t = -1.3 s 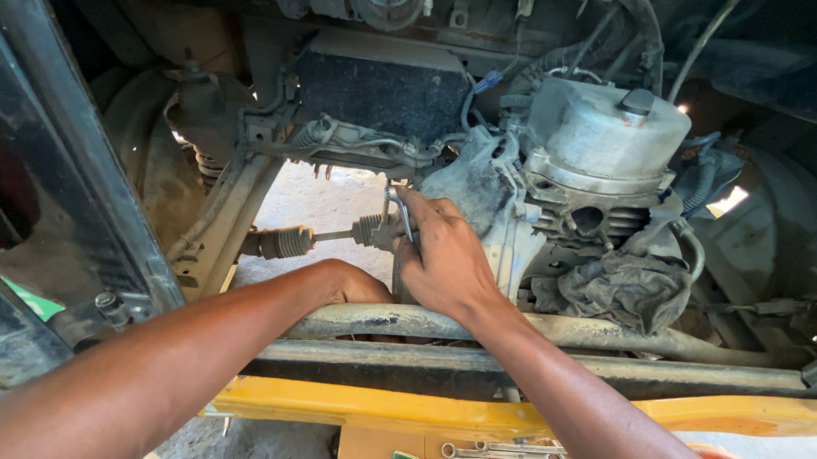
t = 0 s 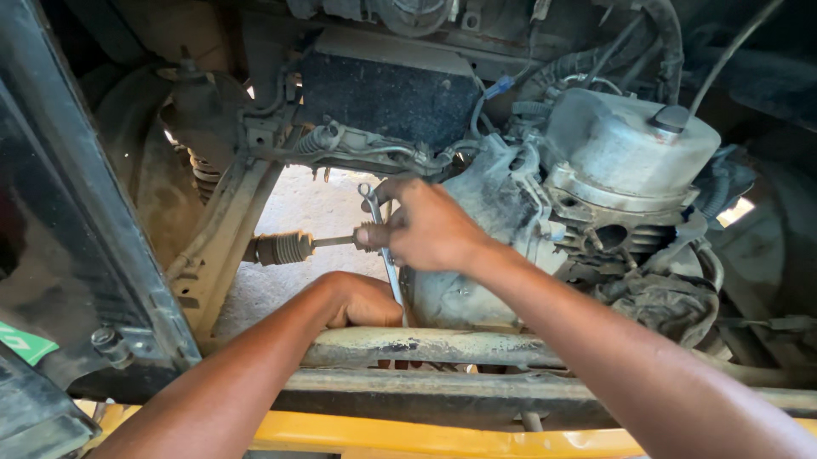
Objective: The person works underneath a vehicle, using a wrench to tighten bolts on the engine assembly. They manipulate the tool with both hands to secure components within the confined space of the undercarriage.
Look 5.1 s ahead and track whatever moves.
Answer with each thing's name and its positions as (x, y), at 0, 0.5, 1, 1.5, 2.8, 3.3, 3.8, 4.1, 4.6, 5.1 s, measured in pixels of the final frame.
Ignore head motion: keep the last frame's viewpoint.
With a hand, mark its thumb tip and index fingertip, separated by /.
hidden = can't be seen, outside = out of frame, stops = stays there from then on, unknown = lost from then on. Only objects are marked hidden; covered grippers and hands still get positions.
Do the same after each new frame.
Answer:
bunch of steel wrenches: (383, 245) (323, 206) (323, 208) (331, 211) (359, 227) (368, 230) stops
left hand: (402, 346)/(411, 349) (356, 242)/(365, 255) (341, 229)/(343, 238) (342, 233)/(341, 239) (359, 246)/(353, 237) (360, 252)/(360, 241) (362, 251)/(358, 246) stops
right hand: (363, 236)/(377, 204) (391, 281)/(373, 264) (448, 337)/(391, 324) (447, 354)/(395, 337) (446, 365)/(397, 356) (442, 363)/(396, 356) (443, 365)/(400, 357) stops

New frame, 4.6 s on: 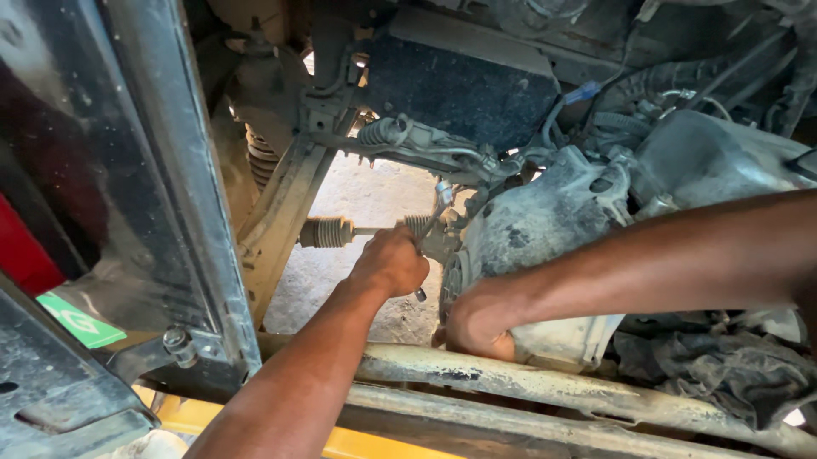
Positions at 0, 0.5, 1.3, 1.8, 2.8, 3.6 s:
right hand: (490, 384)/(445, 369) (490, 387)/(448, 373) (491, 387)/(453, 373) (488, 386)/(453, 372) (492, 387)/(463, 374) (488, 383)/(462, 375)

